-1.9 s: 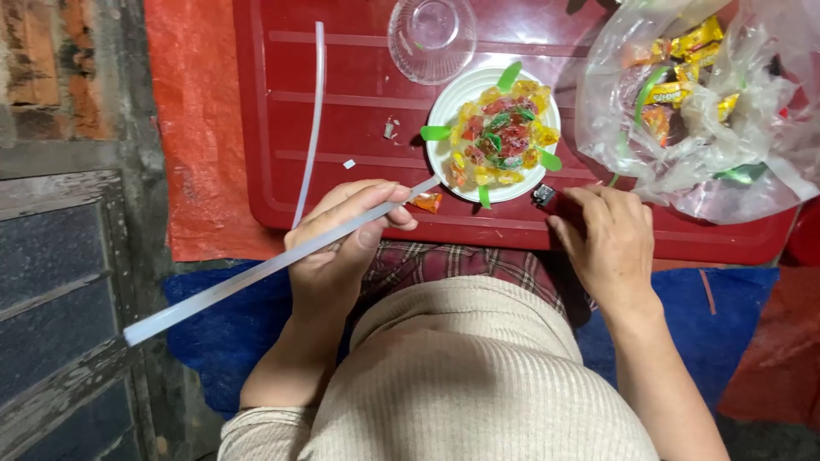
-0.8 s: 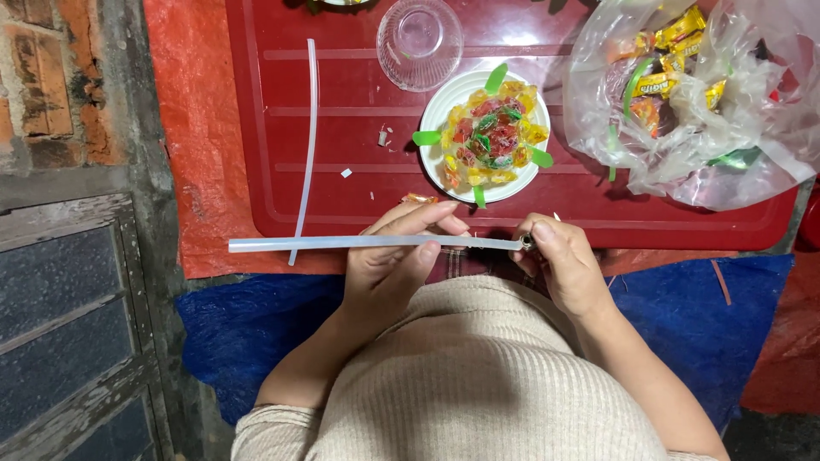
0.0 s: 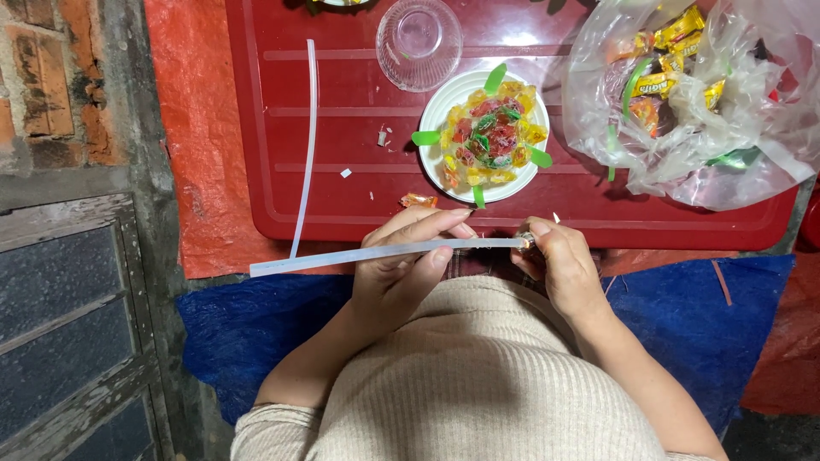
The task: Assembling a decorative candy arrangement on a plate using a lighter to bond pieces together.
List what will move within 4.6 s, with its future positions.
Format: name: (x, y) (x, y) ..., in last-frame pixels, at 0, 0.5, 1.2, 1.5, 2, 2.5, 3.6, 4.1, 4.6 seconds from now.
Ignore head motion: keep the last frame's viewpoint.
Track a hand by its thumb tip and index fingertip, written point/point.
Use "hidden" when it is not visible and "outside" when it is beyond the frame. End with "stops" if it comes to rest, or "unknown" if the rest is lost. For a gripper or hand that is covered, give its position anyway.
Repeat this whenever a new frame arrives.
translucent hot glue stick: (388, 251) (388, 247) (371, 223) (498, 273) (637, 215) (647, 229) (612, 252) (576, 247) (575, 243)
red lighter: (534, 254) (536, 250) (552, 210) stops
orange wrapped candy: (419, 201) (419, 201) (417, 203) (417, 204) (416, 205) (425, 222) (464, 201) stops
left hand: (451, 251)/(465, 214) (450, 244)/(464, 209) (431, 226)/(431, 174) (487, 234)/(490, 194) (406, 214)/(405, 181) (412, 229)/(420, 212) (465, 214)/(474, 210) stops
right hand: (535, 223)/(518, 255) (544, 220)/(520, 253) (542, 219)/(572, 184) (489, 225)/(488, 202) (571, 203)/(577, 186) (573, 221)/(578, 203) (524, 215)/(531, 211) (499, 208)/(496, 201) (499, 205)/(498, 196)

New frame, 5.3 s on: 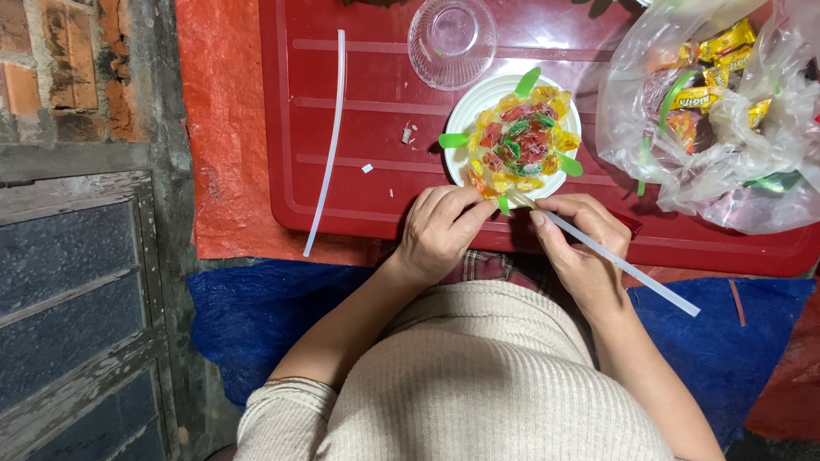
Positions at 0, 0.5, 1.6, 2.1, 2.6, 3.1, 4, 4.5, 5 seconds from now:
translucent hot glue stick: (605, 252) (611, 254) (620, 263) (622, 263) (677, 260) (702, 243) (702, 292) (578, 243) (556, 216)
left hand: (488, 206)/(496, 203) (493, 202)/(501, 199) (495, 198)/(498, 193) (496, 201)/(494, 192) (479, 207)/(468, 189) (430, 192)/(417, 162) (435, 179)/(433, 154) (534, 251)/(542, 213) (511, 226)/(540, 205)
right hand: (535, 210)/(539, 200) (547, 212)/(552, 207) (551, 221)/(558, 213) (550, 224)/(559, 216) (602, 221)/(610, 218) (672, 226)/(679, 216) (645, 251)/(658, 241) (555, 239)/(557, 231) (535, 212)/(521, 208)

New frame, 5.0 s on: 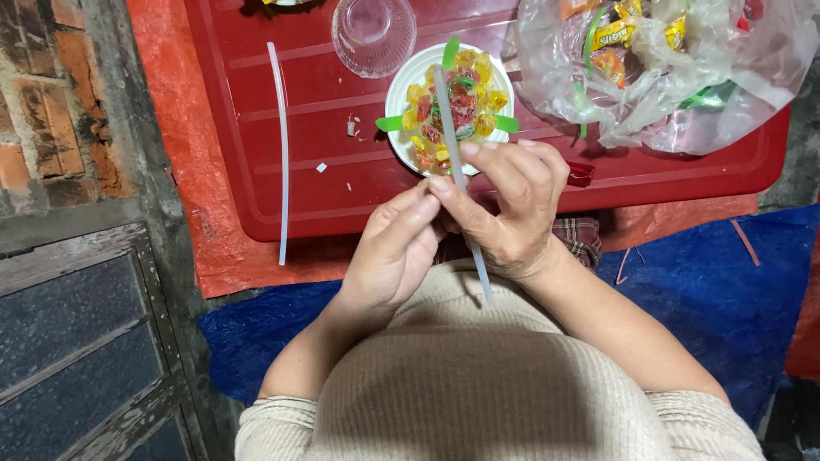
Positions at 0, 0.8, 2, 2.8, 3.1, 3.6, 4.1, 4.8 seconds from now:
translucent hot glue stick: (460, 182) (381, 206) (338, 156) (346, 159) (347, 160) (331, 159) (333, 165) (335, 192)
red lighter: (573, 173) (573, 173) (573, 173) (573, 173) (573, 173) (573, 173) (528, 181) (550, 211)
left hand: (433, 202)/(458, 178) (376, 210)/(399, 205) (336, 153)/(354, 156) (343, 160)/(360, 161) (344, 159)/(362, 160) (332, 161)/(349, 163) (334, 177)/(347, 166) (332, 209)/(338, 185)
right hand: (443, 183)/(425, 181) (452, 244)/(447, 235) (479, 164)/(490, 158) (476, 174)/(490, 173) (479, 176)/(490, 173) (511, 166)/(521, 163) (518, 189)/(529, 158) (556, 190)/(542, 171)

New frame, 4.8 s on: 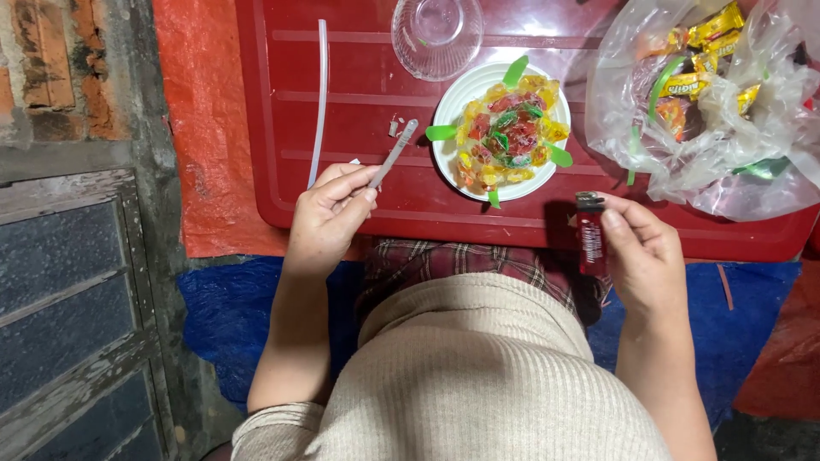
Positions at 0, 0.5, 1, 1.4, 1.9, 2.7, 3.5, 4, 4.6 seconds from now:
translucent hot glue stick: (378, 179) (377, 204) (442, 228) (455, 225) (455, 225) (456, 226) (472, 215) (555, 188) (691, 288)
red lighter: (591, 236) (581, 214) (571, 227) (566, 233) (561, 234) (559, 236) (588, 199) stops
left hand: (372, 197)/(382, 172) (380, 211)/(383, 187) (441, 227)/(470, 214) (464, 216)/(491, 221) (464, 217)/(492, 220) (465, 223)/(495, 224) (461, 226)/(480, 207) (552, 207)/(566, 173) (550, 292)/(571, 268)
right hand: (610, 219)/(596, 196) (578, 217)/(582, 183) (589, 221)/(562, 218) (572, 208)/(558, 243) (572, 214)/(557, 247) (571, 217)/(570, 256) (578, 204)/(597, 183) (564, 232)/(613, 204) (680, 277)/(697, 270)

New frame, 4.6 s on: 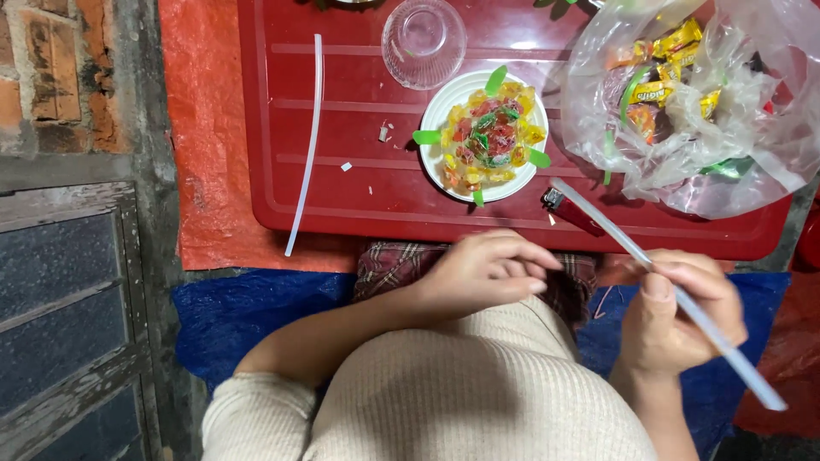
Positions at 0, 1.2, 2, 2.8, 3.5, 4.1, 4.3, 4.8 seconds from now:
translucent hot glue stick: (664, 284) (621, 256) (614, 254) (630, 237) (627, 247) (626, 252) (622, 259) (679, 262)
left hand: (532, 291)/(552, 269) (514, 203)/(502, 193) (529, 226)/(511, 189) (526, 224)/(506, 189) (523, 225)/(503, 192) stops
right hand: (652, 274)/(669, 267) (555, 220)/(561, 206) (549, 218)/(549, 205) (552, 214)/(557, 196) (554, 227)/(555, 207) (558, 232)/(557, 212) (556, 240)/(553, 220) (626, 230)/(631, 208)

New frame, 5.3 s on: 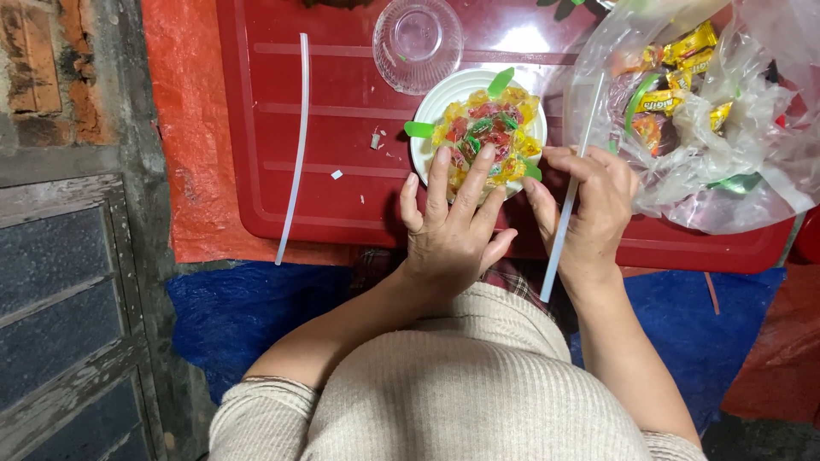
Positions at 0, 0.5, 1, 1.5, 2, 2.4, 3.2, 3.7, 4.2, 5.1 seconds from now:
translucent hot glue stick: (573, 188) (571, 182) (577, 187) (608, 202) (642, 232) (662, 301) (590, 284) (602, 274) (601, 272) (651, 270)
left hand: (511, 223)/(498, 182) (511, 224)/(499, 181) (509, 224)/(499, 182) (502, 227)/(486, 196) (395, 196)/(377, 148) (409, 193)/(394, 146) (410, 190)/(396, 142) (413, 193)/(401, 169) (463, 226)/(461, 209) (482, 219)/(483, 192)
right hand: (524, 181)/(552, 158) (515, 181)/(553, 164) (518, 182)/(559, 167) (544, 194)/(590, 180) (598, 222)/(634, 214) (634, 296)/(614, 260) (526, 264)/(536, 245) (538, 254)/(548, 239) (539, 250)/(547, 231) (594, 246)/(605, 233)

